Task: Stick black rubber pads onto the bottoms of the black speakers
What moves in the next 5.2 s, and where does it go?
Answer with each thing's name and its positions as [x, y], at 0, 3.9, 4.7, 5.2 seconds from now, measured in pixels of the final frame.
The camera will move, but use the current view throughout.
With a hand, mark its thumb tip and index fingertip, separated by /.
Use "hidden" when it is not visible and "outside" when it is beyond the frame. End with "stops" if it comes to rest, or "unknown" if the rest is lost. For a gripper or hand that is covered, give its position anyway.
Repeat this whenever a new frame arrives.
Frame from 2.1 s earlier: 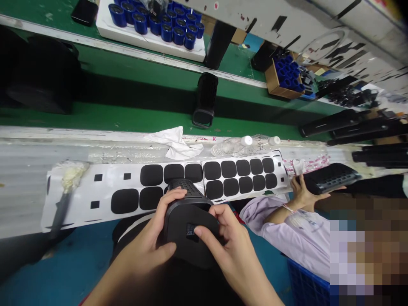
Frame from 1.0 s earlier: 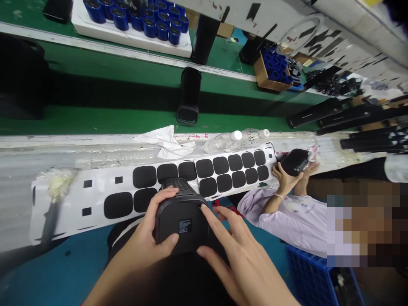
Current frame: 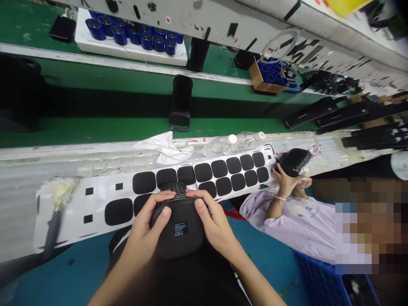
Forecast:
black speaker with handle: [178, 219] [155, 196] hidden hidden
left hand: [168, 204]/[172, 199] [124, 188]/[145, 181] unknown
right hand: [197, 199]/[187, 195] [187, 188]/[195, 145] [330, 187]/[343, 172] [321, 172]/[320, 160]

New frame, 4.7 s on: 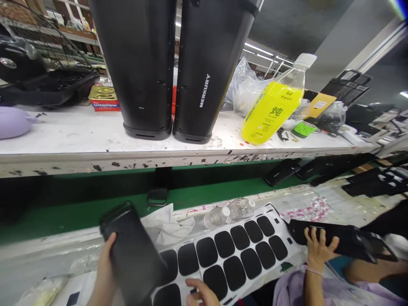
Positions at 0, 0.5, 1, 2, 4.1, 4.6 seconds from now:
black speaker with handle: hidden hidden [129, 188] [105, 198] stops
black rubber pad: [167, 297] [167, 297] [167, 297] [167, 297] [167, 297] outside
white backing sheet of black pads: [137, 281] [137, 281] [137, 281] [137, 281] outside outside
black-handled scraper with glue clump: [45, 295] [45, 295] [45, 295] [45, 295] [45, 295] [63, 297]
right hand: [345, 267]/[344, 244] [332, 242]/[321, 227] [305, 248]/[289, 218] outside [191, 289]/[198, 273] [195, 274]/[195, 273]

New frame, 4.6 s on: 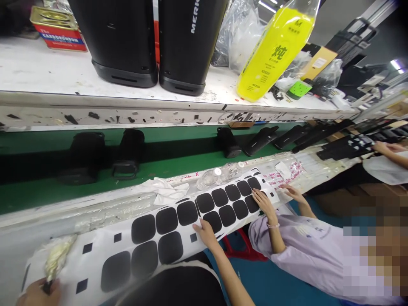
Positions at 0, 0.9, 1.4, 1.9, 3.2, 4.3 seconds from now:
black rubber pad: [145, 259] [162, 247] stops
white backing sheet of black pads: [121, 252] [137, 246] stops
black-handled scraper with glue clump: [66, 258] [90, 249] [90, 267] stops
right hand: [190, 222]/[190, 222] [186, 227]/[185, 219] [167, 244]/[169, 234] [166, 249]/[169, 241] [167, 256]/[168, 244] [168, 243]/[169, 237]

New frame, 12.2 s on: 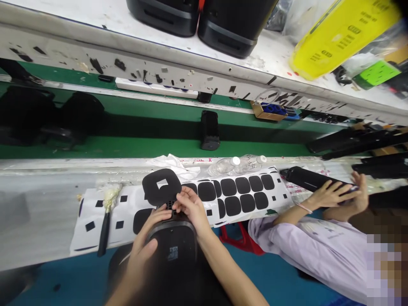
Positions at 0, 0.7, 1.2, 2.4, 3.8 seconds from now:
black speaker with handle: [172, 242] [167, 234] [165, 236] [165, 237] [165, 234]
black rubber pad: hidden [202, 219] [172, 254] [170, 255] [168, 252]
left hand: [157, 233]/[170, 216] [150, 227]/[162, 212] [138, 245]/[164, 221] [145, 255]/[166, 222] [151, 256]/[165, 221]

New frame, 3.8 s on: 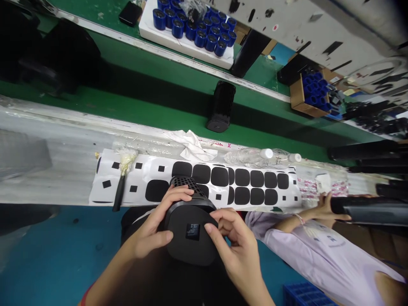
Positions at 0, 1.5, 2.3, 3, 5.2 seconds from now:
black speaker with handle: [189, 214] [191, 209] [192, 198] [194, 200] [193, 219]
black rubber pad: [193, 234] [192, 219] [192, 197] [193, 199] hidden
left hand: [175, 235]/[189, 201] [180, 226]/[186, 188] [184, 170]/[185, 168] [191, 180]/[186, 170] [182, 191]/[188, 192]
right hand: [210, 224]/[209, 218] [191, 253]/[216, 179] [211, 177]/[203, 169] [212, 172]/[203, 172] [184, 299]/[171, 245]

